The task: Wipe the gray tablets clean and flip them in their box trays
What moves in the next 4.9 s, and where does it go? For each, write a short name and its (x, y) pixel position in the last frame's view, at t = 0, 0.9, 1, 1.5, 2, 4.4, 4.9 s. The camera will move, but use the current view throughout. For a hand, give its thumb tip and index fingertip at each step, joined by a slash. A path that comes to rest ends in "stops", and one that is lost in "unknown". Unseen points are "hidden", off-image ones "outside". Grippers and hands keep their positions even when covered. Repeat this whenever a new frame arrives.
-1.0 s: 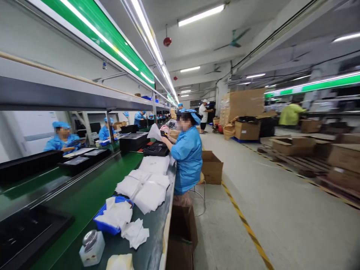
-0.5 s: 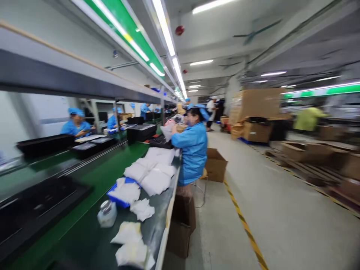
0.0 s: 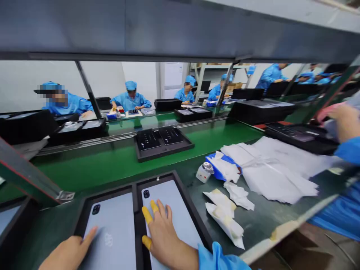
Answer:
gray tablet: (110, 238) (108, 236) (112, 231) (119, 201) (120, 202) hidden (89, 209)
gray tablet: (170, 223) (196, 212) (197, 211) (160, 193) (162, 190) (151, 186) (172, 183)
left hand: (94, 227)/(81, 257) (88, 224)/(81, 246) (94, 225)/(96, 233) (113, 180)/(112, 189) (122, 167)/(116, 176) unknown
right hand: (143, 239)/(144, 209) (197, 205)/(202, 206) (202, 199)/(203, 205) (165, 184)/(164, 188) (151, 170)/(155, 168) (164, 201)/(161, 204) (192, 176)/(187, 180)

